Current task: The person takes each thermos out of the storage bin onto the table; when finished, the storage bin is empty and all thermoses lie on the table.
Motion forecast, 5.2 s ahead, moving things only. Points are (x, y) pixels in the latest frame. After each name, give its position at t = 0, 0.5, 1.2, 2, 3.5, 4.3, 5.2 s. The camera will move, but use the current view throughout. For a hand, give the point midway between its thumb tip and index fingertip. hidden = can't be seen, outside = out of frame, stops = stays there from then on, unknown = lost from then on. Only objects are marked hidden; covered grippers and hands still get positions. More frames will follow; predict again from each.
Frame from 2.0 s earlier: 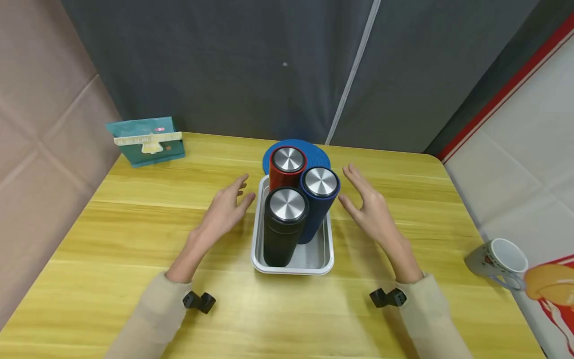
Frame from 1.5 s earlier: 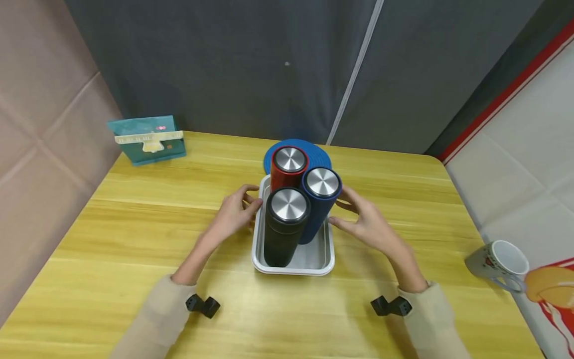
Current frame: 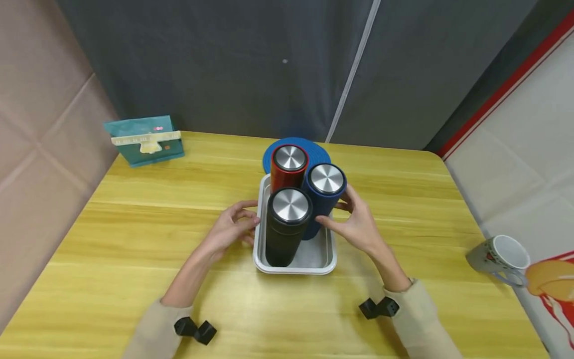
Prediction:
blue thermos: (321, 200) (328, 185) (345, 159) (371, 155) (360, 165) (361, 166) (365, 165)
right hand: (324, 199) (333, 182) (351, 156) (378, 152) (366, 161) (366, 169) (368, 186)

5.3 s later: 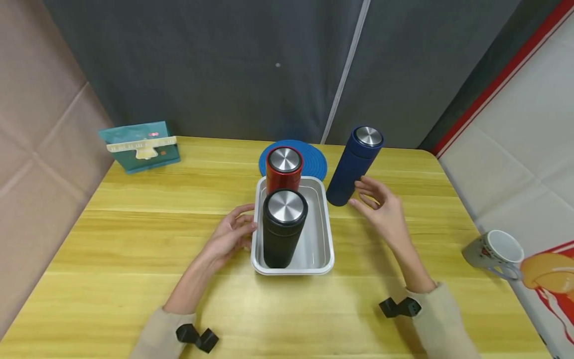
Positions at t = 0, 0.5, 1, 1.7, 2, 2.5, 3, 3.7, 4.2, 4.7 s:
black thermos: (283, 229) (283, 229) (283, 229) (282, 229) (283, 229) (293, 224) (307, 212) (321, 195) (346, 176) (368, 172)
right hand: (358, 190) (330, 215) (294, 229) (284, 234) (284, 234) (295, 229) (309, 218) (324, 200) (348, 182) (370, 175)

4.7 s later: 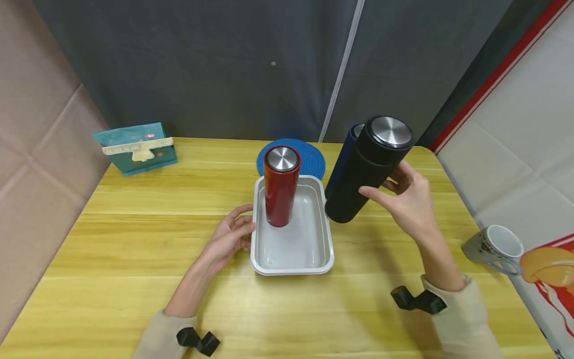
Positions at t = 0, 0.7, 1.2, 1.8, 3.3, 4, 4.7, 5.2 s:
black thermos: (367, 170) (383, 171) (390, 170) (384, 166) stops
right hand: (369, 172) (385, 173) (393, 169) (388, 165) (393, 167) (406, 179) (357, 189) (302, 187)

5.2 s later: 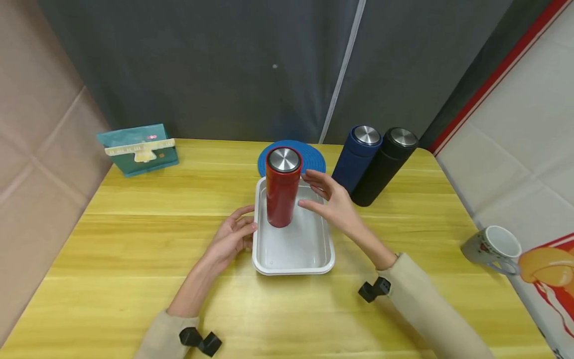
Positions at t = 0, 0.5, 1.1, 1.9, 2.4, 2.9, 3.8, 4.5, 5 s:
red thermos: (282, 186) (282, 186) (283, 187) (299, 181) (310, 175) (326, 167) (359, 165) (383, 176) (398, 181)
right hand: (303, 188) (284, 185) (284, 184) (300, 179) (312, 174) (329, 165) (363, 162) (388, 175) (404, 179)

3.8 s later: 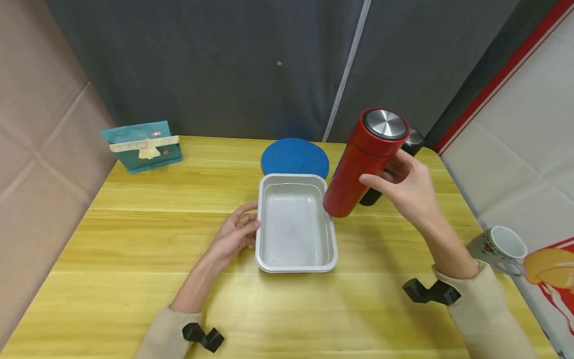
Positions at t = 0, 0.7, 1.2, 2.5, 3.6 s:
red thermos: (363, 164) (388, 175) (403, 180) (420, 173) (419, 169)
right hand: (368, 161) (392, 173) (409, 179) (425, 167) (423, 163)

